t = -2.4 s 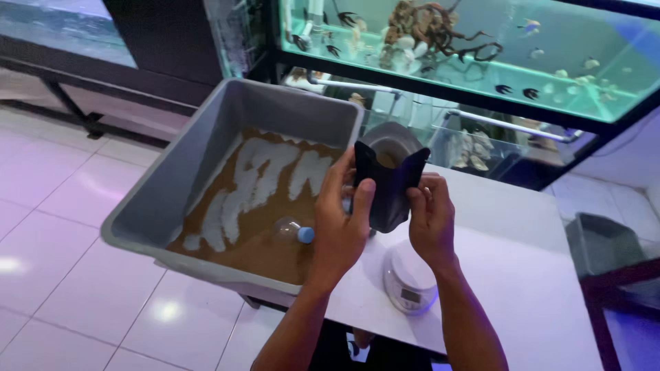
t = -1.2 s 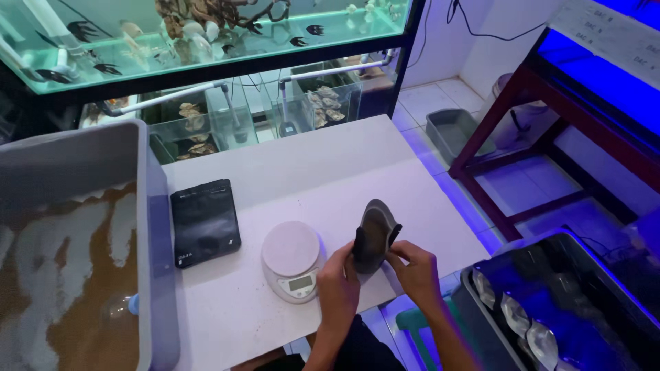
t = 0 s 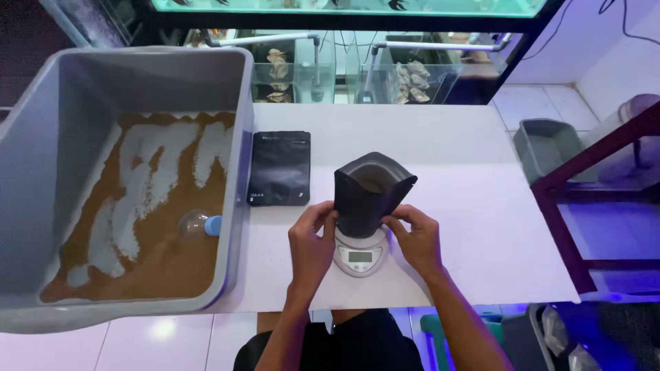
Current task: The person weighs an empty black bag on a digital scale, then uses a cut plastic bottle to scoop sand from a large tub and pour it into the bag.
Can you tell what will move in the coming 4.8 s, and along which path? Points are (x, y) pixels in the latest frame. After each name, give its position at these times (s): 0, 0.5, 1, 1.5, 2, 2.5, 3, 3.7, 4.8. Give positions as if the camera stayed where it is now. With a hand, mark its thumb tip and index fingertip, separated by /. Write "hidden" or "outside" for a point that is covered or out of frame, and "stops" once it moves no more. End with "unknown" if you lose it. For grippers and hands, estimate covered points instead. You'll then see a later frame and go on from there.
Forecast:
open black stand-up pouch: (368, 196) (370, 198) (331, 195) (319, 196) (319, 196) (327, 198) (359, 203) (373, 200) (344, 201)
left hand: (334, 214)/(336, 202) (338, 222)/(337, 208) (305, 221)/(307, 216) (298, 224)/(299, 218) (300, 225)/(300, 219) (305, 225)/(307, 219) (327, 223)/(328, 217) (331, 224)/(327, 208) (311, 221)/(314, 218)
right hand: (383, 217)/(384, 212) (371, 246)/(389, 202) (359, 272)/(369, 203) (370, 252)/(388, 197) (370, 253)/(384, 199) (372, 248)/(377, 207) (385, 236)/(383, 217) (390, 232)/(397, 212) (362, 234)/(369, 221)

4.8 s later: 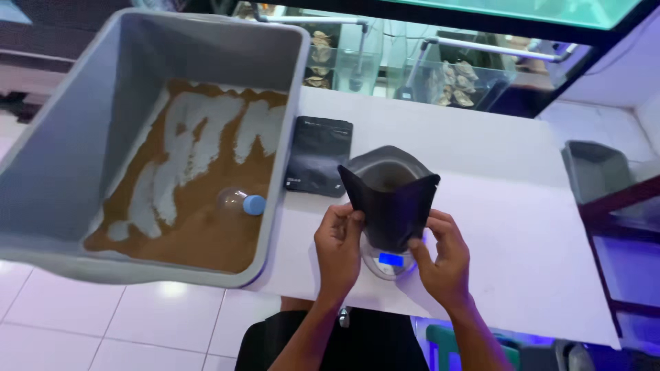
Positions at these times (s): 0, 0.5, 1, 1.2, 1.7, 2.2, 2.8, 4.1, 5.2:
open black stand-up pouch: (391, 199) (328, 198) (322, 186) (320, 185) (316, 188) (320, 195) (414, 200) (419, 202) (349, 190)
left hand: (357, 214)/(359, 211) (318, 219)/(307, 203) (317, 217)/(309, 197) (317, 216)/(308, 196) (316, 218)/(307, 196) (313, 227)/(301, 204) (368, 215)/(379, 199) (385, 219)/(381, 200) (336, 217)/(320, 207)
right hand: (407, 237)/(416, 224) (362, 242)/(399, 192) (367, 216)/(382, 148) (366, 214)/(379, 145) (365, 215)/(372, 148) (365, 230)/(386, 178) (390, 247)/(420, 210) (442, 233)/(440, 224) (373, 246)/(433, 193)

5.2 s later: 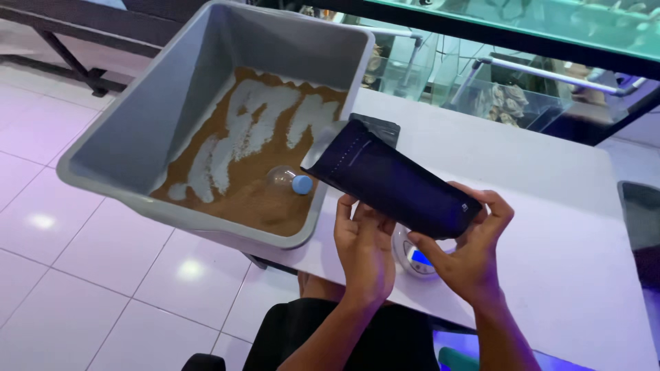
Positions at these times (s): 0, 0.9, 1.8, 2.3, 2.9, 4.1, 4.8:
open black stand-up pouch: (392, 182) (357, 172) (387, 180) (462, 193) (459, 199) (452, 196) (382, 179)
left hand: (378, 204)/(363, 194) (355, 199)/(344, 177) (359, 198)/(371, 186) (425, 194)/(443, 184) (429, 203)/(431, 178) (413, 199)/(414, 197) (362, 197)/(352, 193)
right hand: (411, 237)/(478, 192) (405, 208)/(445, 141) (399, 234)/(428, 191) (431, 240)/(465, 202) (452, 234)/(473, 207) (466, 221)/(465, 220) (400, 235)/(461, 188)

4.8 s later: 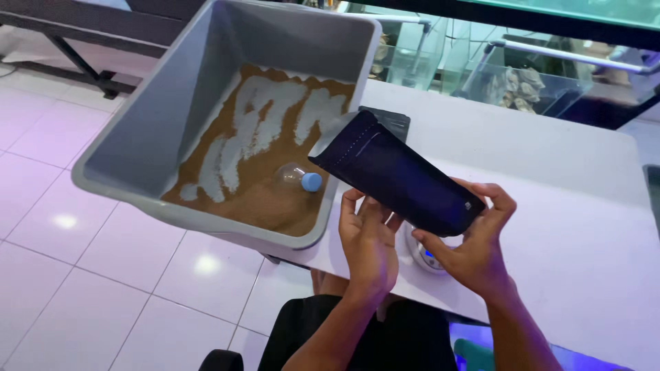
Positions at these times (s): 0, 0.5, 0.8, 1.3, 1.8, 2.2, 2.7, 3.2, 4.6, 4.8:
open black stand-up pouch: (397, 177) (382, 175) (376, 171) (376, 171) (377, 176) (460, 188) (479, 193) (478, 193) (427, 176) (409, 172)
left hand: (377, 196)/(366, 193) (370, 200)/(358, 180) (374, 197)/(357, 174) (369, 193)/(360, 177) (361, 205)/(353, 180) (417, 201)/(427, 179) (438, 199)/(448, 178) (440, 197)/(435, 170) (400, 194)/(394, 190) (391, 193)/(383, 189)
right hand: (417, 235)/(480, 185) (427, 220)/(471, 156) (427, 211)/(464, 136) (427, 212)/(464, 139) (404, 232)/(439, 178) (434, 244)/(471, 199) (442, 237)/(479, 200) (477, 221)/(495, 198) (440, 231)/(466, 195) (423, 233)/(468, 178)

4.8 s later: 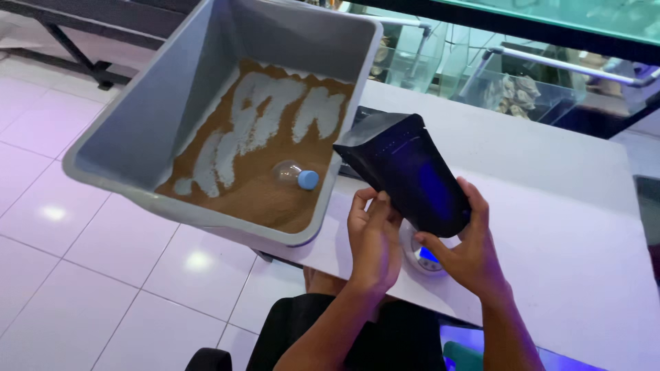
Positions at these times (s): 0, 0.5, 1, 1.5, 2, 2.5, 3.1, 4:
open black stand-up pouch: (406, 174) (374, 174) (363, 171) (367, 172) (433, 184) (475, 198) (474, 196) (468, 197)
left hand: (388, 194)/(380, 190) (365, 199)/(349, 174) (363, 197)/(350, 179) (355, 202)/(343, 184) (390, 197)/(390, 194) (429, 200)/(434, 191) (433, 199)/(433, 183) (427, 202)/(430, 196)
right hand: (419, 235)/(464, 181) (413, 219)/(465, 164) (412, 204)/(445, 136) (417, 211)/(448, 161) (422, 235)/(462, 185) (445, 237)/(475, 200) (461, 232)/(488, 201) (462, 233)/(471, 211)

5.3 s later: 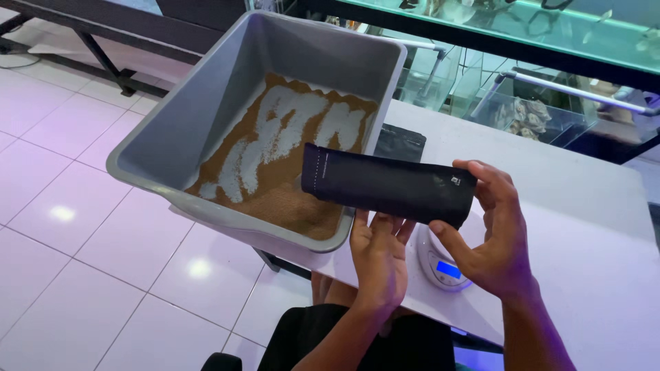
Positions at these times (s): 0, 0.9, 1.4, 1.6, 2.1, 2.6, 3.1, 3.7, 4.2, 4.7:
open black stand-up pouch: (389, 185) (387, 188) (385, 185) (384, 185) (386, 188) (383, 184) (395, 182) (495, 207) (496, 213) (499, 212)
left hand: (387, 212)/(375, 188) (379, 210)/(368, 192) (389, 208)/(374, 184) (392, 211)/(374, 186) (395, 218)/(376, 187) (396, 211)/(377, 182) (387, 208)/(377, 183) (450, 214)/(445, 180) (461, 216)/(451, 177) (470, 218)/(462, 189)
right hand: (435, 222)/(472, 166) (432, 231)/(470, 177) (440, 217)/(471, 157) (440, 215)/(469, 154) (441, 219)/(468, 161) (439, 212)/(465, 151) (437, 232)/(477, 190) (456, 252)/(509, 209) (483, 246)/(513, 217) (505, 239)/(522, 218)

